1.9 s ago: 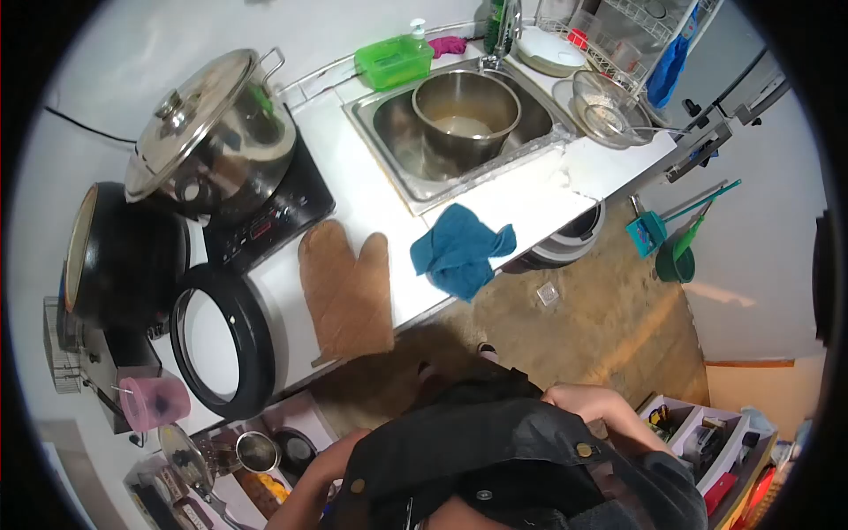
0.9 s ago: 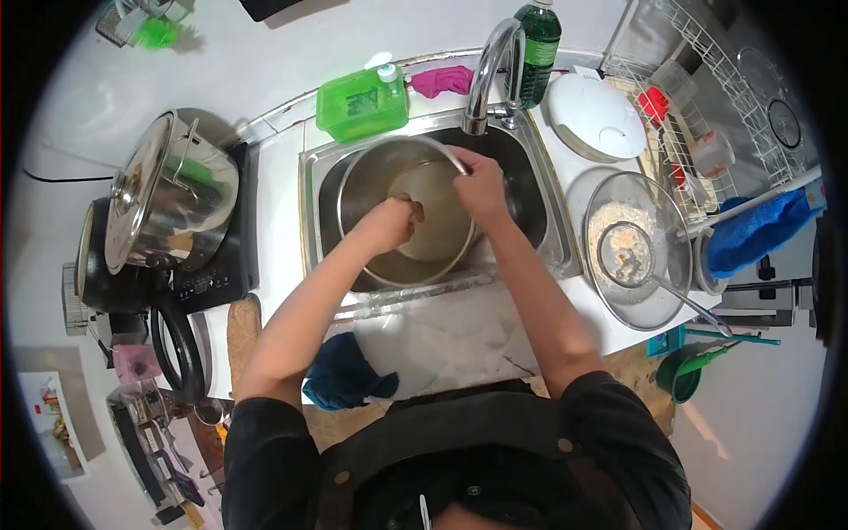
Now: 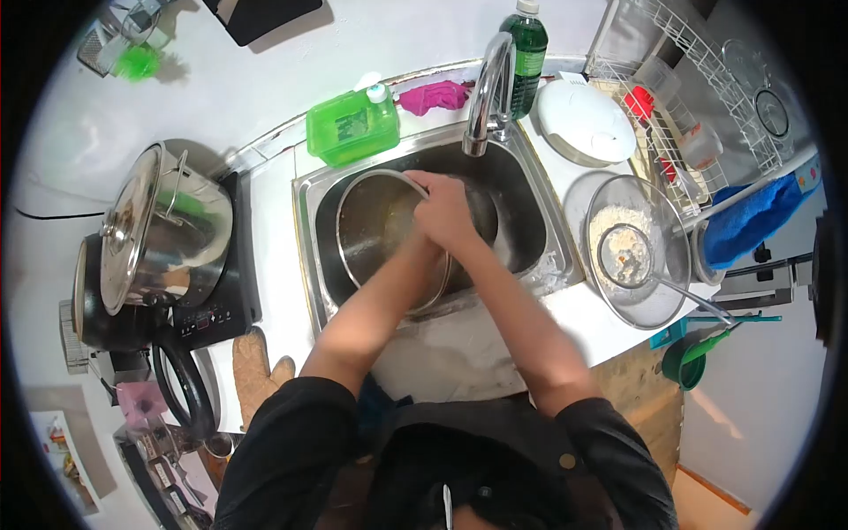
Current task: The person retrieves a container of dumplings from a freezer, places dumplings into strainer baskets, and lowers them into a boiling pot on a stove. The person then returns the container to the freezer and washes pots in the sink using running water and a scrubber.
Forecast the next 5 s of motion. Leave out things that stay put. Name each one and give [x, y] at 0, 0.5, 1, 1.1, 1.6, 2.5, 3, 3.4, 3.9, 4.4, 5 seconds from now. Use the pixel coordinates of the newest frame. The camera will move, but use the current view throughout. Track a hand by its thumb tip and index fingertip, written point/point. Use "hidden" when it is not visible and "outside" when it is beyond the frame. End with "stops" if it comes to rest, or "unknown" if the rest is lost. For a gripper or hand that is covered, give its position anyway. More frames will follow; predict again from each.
left hand: [453, 200]/[464, 196] [392, 265]/[403, 246] [434, 259]/[432, 244] [450, 259]/[450, 247] [352, 224]/[370, 216] [386, 244]/[397, 231] [452, 256]/[455, 249] [432, 192]/[447, 189] [398, 233]/[410, 218] [416, 182]/[430, 168] [351, 253]/[365, 237]
right hand: [424, 200]/[404, 175] [415, 203]/[400, 182] [407, 201]/[397, 186] [407, 202]/[395, 187] [412, 197]/[397, 181] [419, 196]/[401, 179] [428, 197]/[407, 173] [405, 188]/[408, 181] [427, 200]/[406, 177] [420, 180]/[421, 169] [419, 196]/[397, 174]

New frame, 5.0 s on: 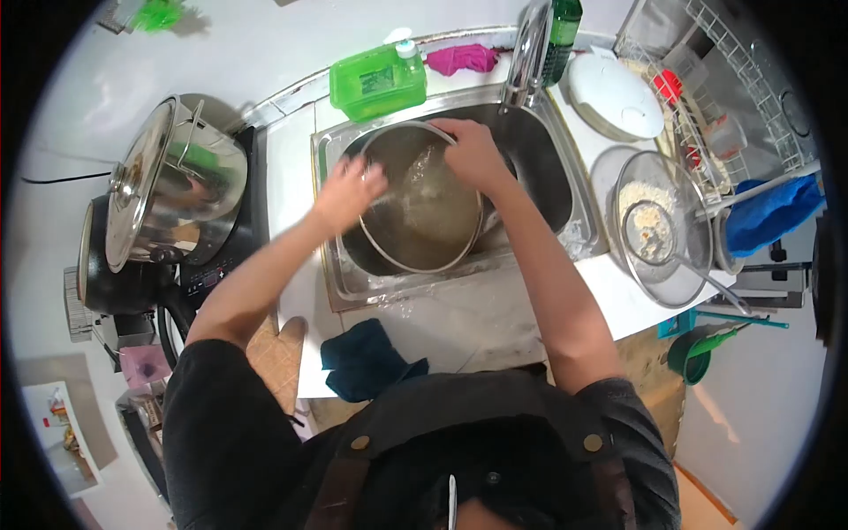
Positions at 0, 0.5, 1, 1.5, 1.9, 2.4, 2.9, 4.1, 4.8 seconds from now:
steel inner pot without handles: [424, 196] [417, 198] [420, 200] [416, 198] [416, 197] [417, 198] [419, 199] [462, 176] [449, 185]
brown oven mitt: [276, 360] [276, 360] [276, 360] [276, 360] [276, 360] [276, 360] [276, 360] [276, 360] [256, 368]
left hand: [372, 207]/[387, 191] [433, 229]/[432, 222] [444, 247]/[452, 235] [459, 242]/[468, 232] [480, 233]/[486, 225] [437, 249]/[448, 237] [405, 247]/[416, 239] [277, 316]/[247, 271] [245, 344]/[224, 316]
right hand: [449, 149]/[426, 126] [412, 146]/[390, 129] [430, 146]/[409, 126] [430, 143]/[407, 125] [427, 144]/[404, 124] [418, 148]/[399, 131] [419, 148]/[402, 130] [527, 157]/[524, 128] [575, 292]/[600, 257]

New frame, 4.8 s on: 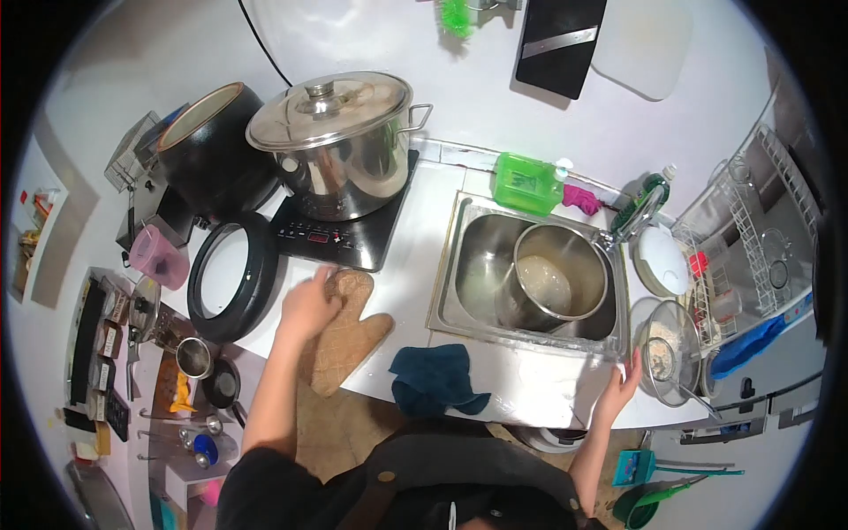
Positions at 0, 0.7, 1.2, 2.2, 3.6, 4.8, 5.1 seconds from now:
brown oven mitt: [344, 331] [274, 121] [317, 96] [318, 82] [411, 355] stops
steel stockpot lid: [327, 110] [327, 110] [335, 114] [353, 111] [423, 356] stops
mesh strainer basket with wooden handle: hidden hidden hidden hidden hidden [142, 442] [170, 457]
mesh strainer basket with wooden handle: hidden hidden hidden hidden hidden [165, 397] [188, 423]
left hand: [340, 306]/[333, 270] [271, 120]/[253, 102] [323, 91]/[336, 73] [321, 67]/[365, 26] [156, 360]/[149, 352] [99, 410]/[97, 402] [105, 396]/[107, 389]
right hand: [616, 368]/[637, 349] [568, 402]/[585, 377] [548, 478]/[576, 470] [561, 511]/[586, 505] [242, 420]/[233, 409] [132, 355]/[135, 347] [146, 335]/[150, 325]

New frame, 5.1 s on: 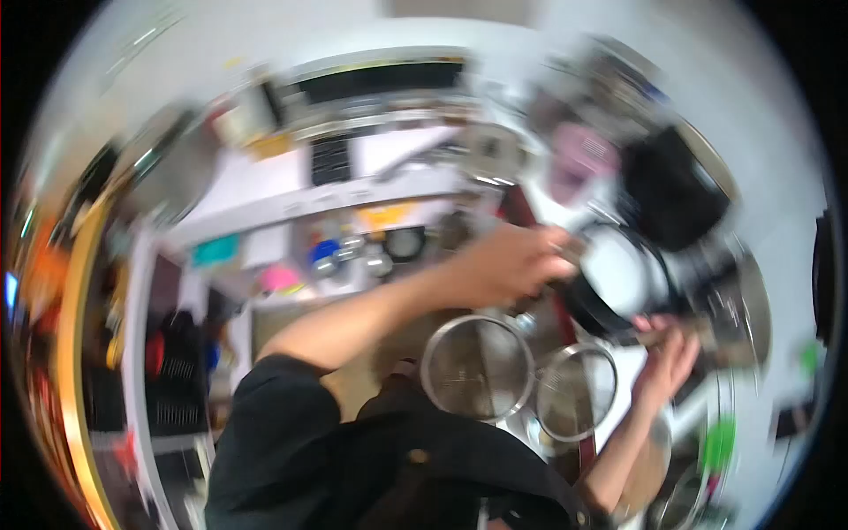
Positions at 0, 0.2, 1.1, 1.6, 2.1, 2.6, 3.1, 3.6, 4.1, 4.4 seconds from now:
mesh strainer basket with wooden handle: [477, 368] [551, 393] [648, 362] [668, 412] hidden hidden hidden hidden hidden hidden
mesh strainer basket with wooden handle: [574, 394] [638, 449] [666, 423] [668, 455] hidden hidden hidden hidden hidden hidden
left hand: [566, 270]/[559, 258] [659, 314]/[656, 310] [726, 332]/[720, 334] [742, 359]/[749, 345] outside unknown
right hand: [674, 333]/[671, 321] [725, 384]/[721, 376] [732, 373]/[725, 367] outside outside [340, 521]/[335, 516] outside outside outside outside

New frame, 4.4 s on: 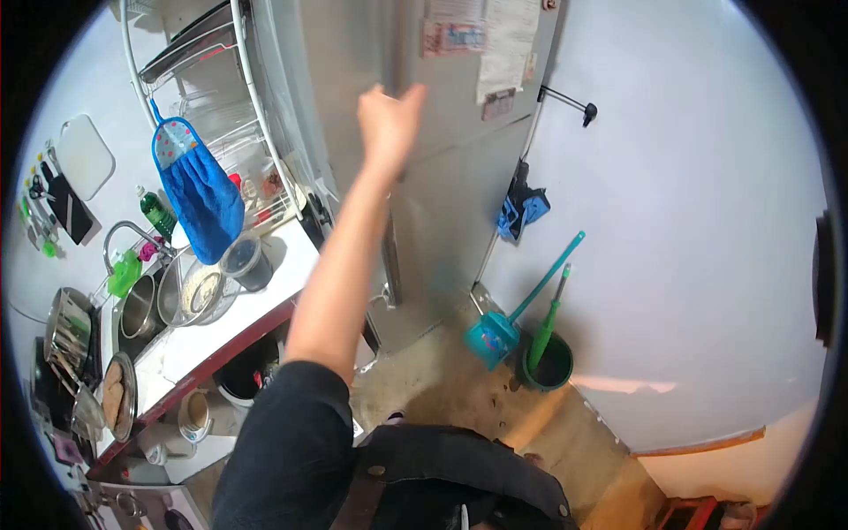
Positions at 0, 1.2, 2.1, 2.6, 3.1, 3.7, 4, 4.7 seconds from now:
gray freezer door: [470, 73] [640, 100] [599, 88] stops
clear plastic container of dumplings: hidden [374, 62] [401, 51] [430, 54] [445, 61] [440, 67] [438, 69] [446, 59]
left hand: [428, 90]/[406, 97] [388, 245]/[394, 231] [405, 74]/[399, 59] [434, 76]/[414, 74] [446, 98]/[420, 95] [451, 131]/[414, 126] [446, 134]/[411, 125] [449, 123]/[398, 109]
right hand: [529, 455]/[526, 454] [662, 264]/[656, 244] [604, 189]/[592, 171] [625, 207]/[619, 197] [579, 180]/[575, 177] [428, 54]/[421, 43] [418, 57]/[409, 42] [506, 112]/[503, 102]

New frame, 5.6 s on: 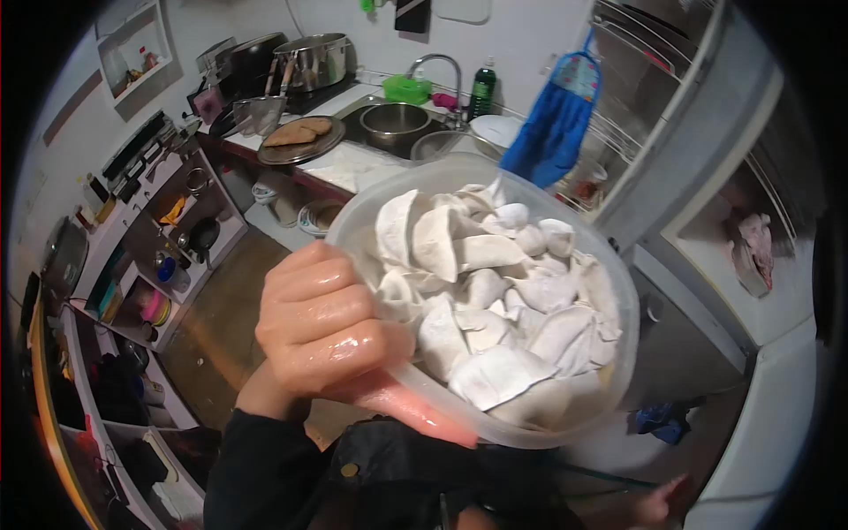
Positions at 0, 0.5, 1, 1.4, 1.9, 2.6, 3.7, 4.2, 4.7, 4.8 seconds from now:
mesh strainer basket with wooden handle: [268, 114] [268, 114] [268, 114] [268, 114] [268, 114] [268, 114] [268, 114] [268, 114] [283, 123] [282, 120]
clear plastic container of dumplings: [484, 298] [321, 236] [361, 168] [377, 167] [347, 153] stops
metal tongs: hidden hidden hidden hidden hidden hidden [175, 90] [201, 135] [261, 72] [271, 69]
left hand: [437, 400]/[376, 341] [255, 247]/[226, 227] [306, 160]/[296, 151] [302, 163]/[299, 156] [194, 192]/[198, 188] [184, 138]/[178, 134] [174, 101]/[181, 105] [194, 143]/[190, 147] [258, 79]/[260, 77] [265, 78]/[267, 77]
right hand: [679, 495]/[687, 485] [374, 196]/[363, 193] [370, 144]/[376, 136] [375, 148]/[391, 141] [314, 107]/[328, 101] [200, 105]/[201, 100] [170, 100]/[173, 94] [249, 75]/[257, 71] [284, 65]/[284, 71] [284, 63]/[284, 69]

